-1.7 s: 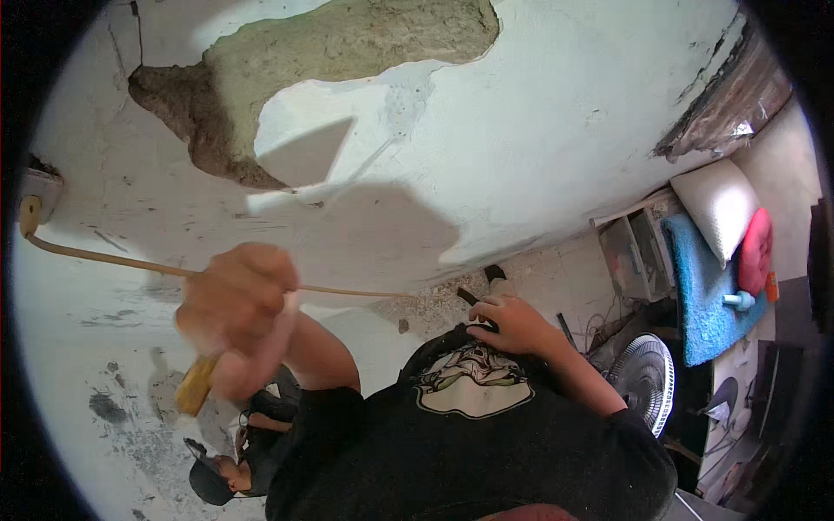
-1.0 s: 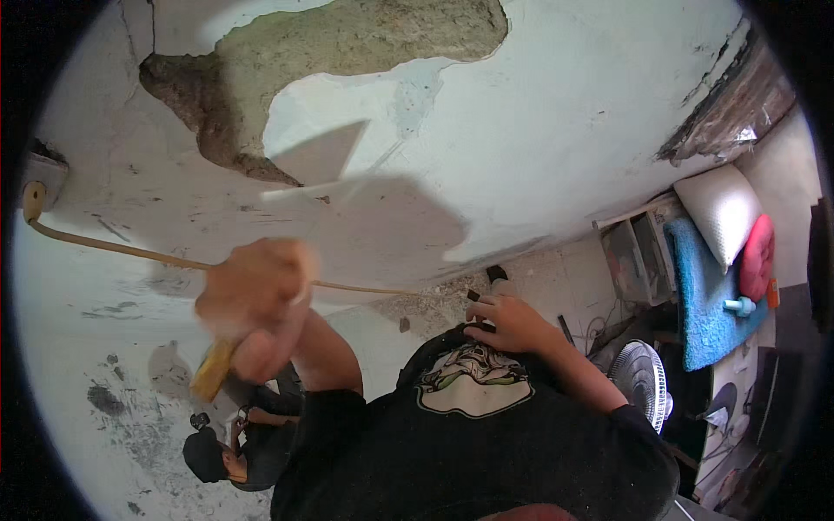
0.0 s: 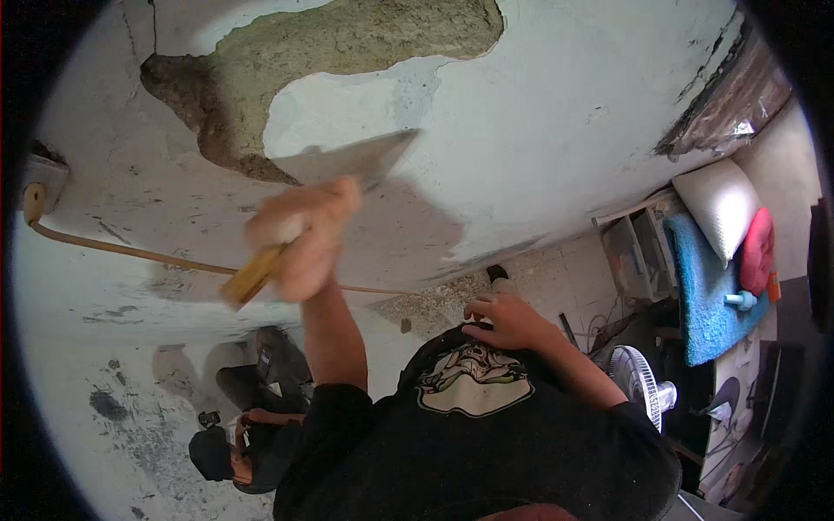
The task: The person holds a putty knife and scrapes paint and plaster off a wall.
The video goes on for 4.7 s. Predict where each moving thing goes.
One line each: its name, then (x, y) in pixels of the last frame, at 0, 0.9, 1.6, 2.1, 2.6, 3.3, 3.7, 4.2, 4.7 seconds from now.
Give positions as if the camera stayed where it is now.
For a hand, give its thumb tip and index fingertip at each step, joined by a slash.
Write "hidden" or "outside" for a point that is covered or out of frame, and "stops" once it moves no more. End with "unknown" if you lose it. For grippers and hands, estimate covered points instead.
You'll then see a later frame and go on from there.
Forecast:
putty knife with wooden handle: (310, 224) (351, 211) (326, 256) (309, 225) (378, 174) (327, 198) (318, 215) (337, 167) (334, 199)
left hand: (319, 228)/(301, 248) (348, 214)/(347, 218) (295, 330)/(305, 331) (258, 308)/(278, 311) (371, 225)/(359, 228) (298, 298)/(294, 292) (286, 312)/(293, 289) (317, 220)/(304, 214) (333, 265)/(315, 247)
right hand: (468, 330)/(474, 317) (467, 326)/(471, 311) (473, 318)/(478, 305) (474, 318)/(478, 302) (477, 317)/(482, 302) (475, 311)/(481, 298) (478, 314)/(484, 300) (477, 318)/(484, 304) (477, 319)/(484, 308)

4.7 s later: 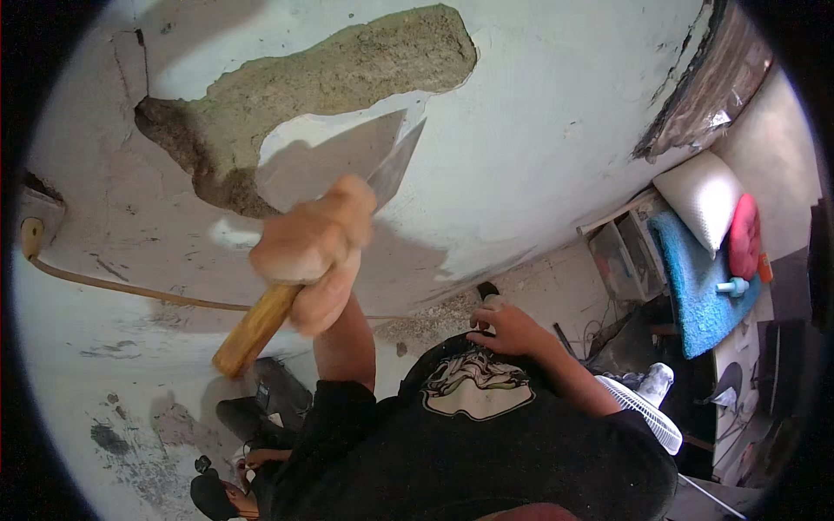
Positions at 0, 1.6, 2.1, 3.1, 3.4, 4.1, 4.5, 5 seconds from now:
putty knife with wooden handle: (328, 241) (312, 257) (332, 228) (339, 274) (370, 244) (360, 238) (468, 309) (480, 276)
left hand: (333, 302)/(314, 286) (314, 313)/(307, 287) (374, 259)/(335, 241) (369, 330)/(330, 292) (412, 282)/(372, 273) (407, 251)/(360, 245) (476, 323)/(481, 315) (472, 330)/(447, 288)
right hand: (473, 339)/(479, 328) (475, 329)/(480, 317) (474, 336)/(479, 325) (477, 331)/(482, 320) (472, 332)/(479, 321) (475, 331)/(482, 322) (478, 329)/(477, 301) (441, 317)/(456, 274)

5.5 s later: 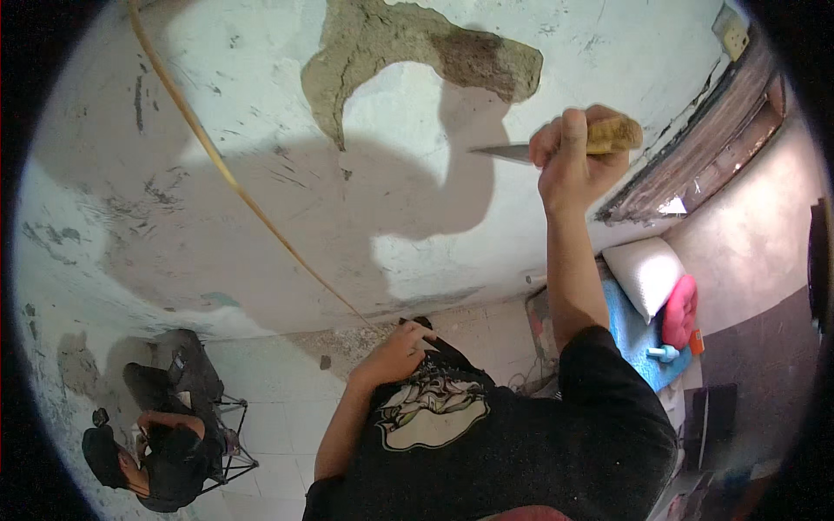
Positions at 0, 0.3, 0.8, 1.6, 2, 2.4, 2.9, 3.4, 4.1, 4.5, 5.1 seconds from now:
putty knife with wooden handle: (555, 147) (563, 139) (543, 141) (521, 160) (523, 156) (537, 158) (541, 158) (556, 165) (522, 169) (513, 168) (504, 170)
left hand: (422, 352)/(431, 337) (389, 355)/(395, 347) (330, 408)/(331, 406) (328, 408)/(332, 407) (336, 417)/(339, 417) (339, 413)/(340, 412) (339, 410)/(339, 407) (340, 408)/(338, 404) (345, 410)/(343, 406) (346, 414)/(343, 411) (350, 423)/(346, 414)
right hand: (578, 104)/(574, 115) (603, 98)/(593, 134) (541, 104)/(536, 141) (489, 152)/(515, 174) (512, 154)/(511, 158) (512, 152)/(510, 155) (518, 150)/(528, 176) (510, 171)/(511, 171) (496, 169)/(506, 184) (491, 167)/(511, 179) (489, 176)/(509, 189)

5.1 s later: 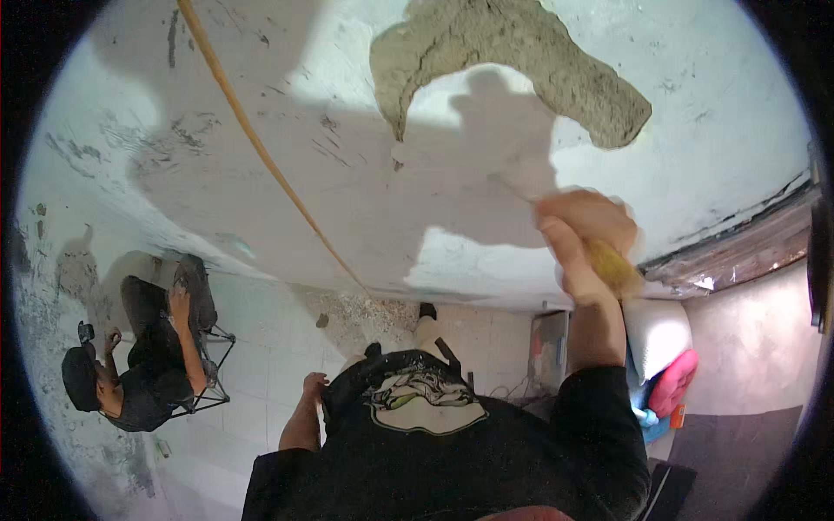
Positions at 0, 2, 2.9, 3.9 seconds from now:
putty knife with wooden handle: (566, 227) (543, 231) (539, 228) (537, 225)
left hand: (329, 388)/(329, 379) (324, 370)/(324, 368) (323, 383)/(322, 374) (328, 377)/(325, 369)
right hand: (548, 230)/(564, 248) (519, 264)/(530, 270) (501, 240)/(537, 257) (520, 229)/(555, 253)

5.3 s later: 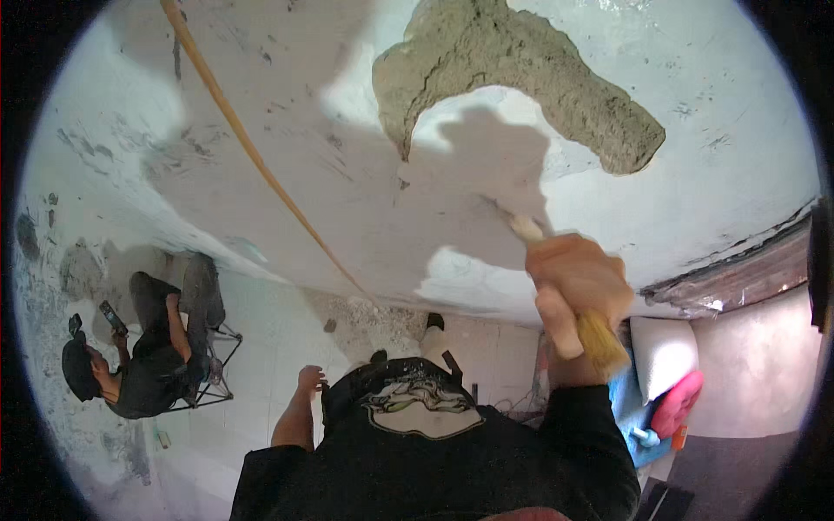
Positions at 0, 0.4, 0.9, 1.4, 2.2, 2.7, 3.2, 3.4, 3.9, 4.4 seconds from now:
putty knife with wooden handle: (556, 272) (557, 273) (622, 257) (607, 249) (607, 257) (596, 257) (601, 275) (594, 263) (589, 270) (600, 269)
left hand: (314, 367)/(320, 367) (323, 376)/(324, 373) (317, 379)/(321, 376) (326, 382)/(324, 378) (317, 372)/(319, 368) (326, 366)/(327, 361) (324, 383)/(319, 374) (322, 374)/(320, 369) (322, 370)/(322, 365) (321, 378)/(322, 372)
right hand: (507, 278)/(519, 273) (522, 291)/(559, 304) (630, 292)/(624, 304) (592, 245)/(609, 280) (588, 269)/(593, 278) (572, 263)/(574, 254) (582, 314)/(593, 309) (568, 287)/(582, 291) (566, 273)/(591, 292) (568, 256)/(580, 276)

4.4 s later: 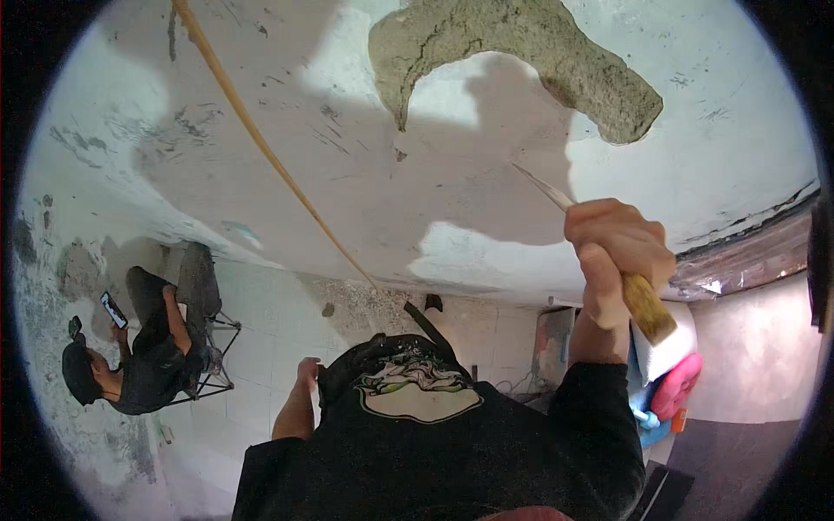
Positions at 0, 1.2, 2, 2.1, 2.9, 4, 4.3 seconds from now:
putty knife with wooden handle: (598, 241) (576, 236) (598, 248) (608, 242) (580, 230) (566, 209) (557, 224)
right hand: (565, 228)/(577, 248) (559, 239)/(581, 259) (571, 248)/(584, 259) (571, 237)/(584, 255) (563, 238)/(564, 240) (544, 236)/(543, 239) (553, 239)/(554, 243)

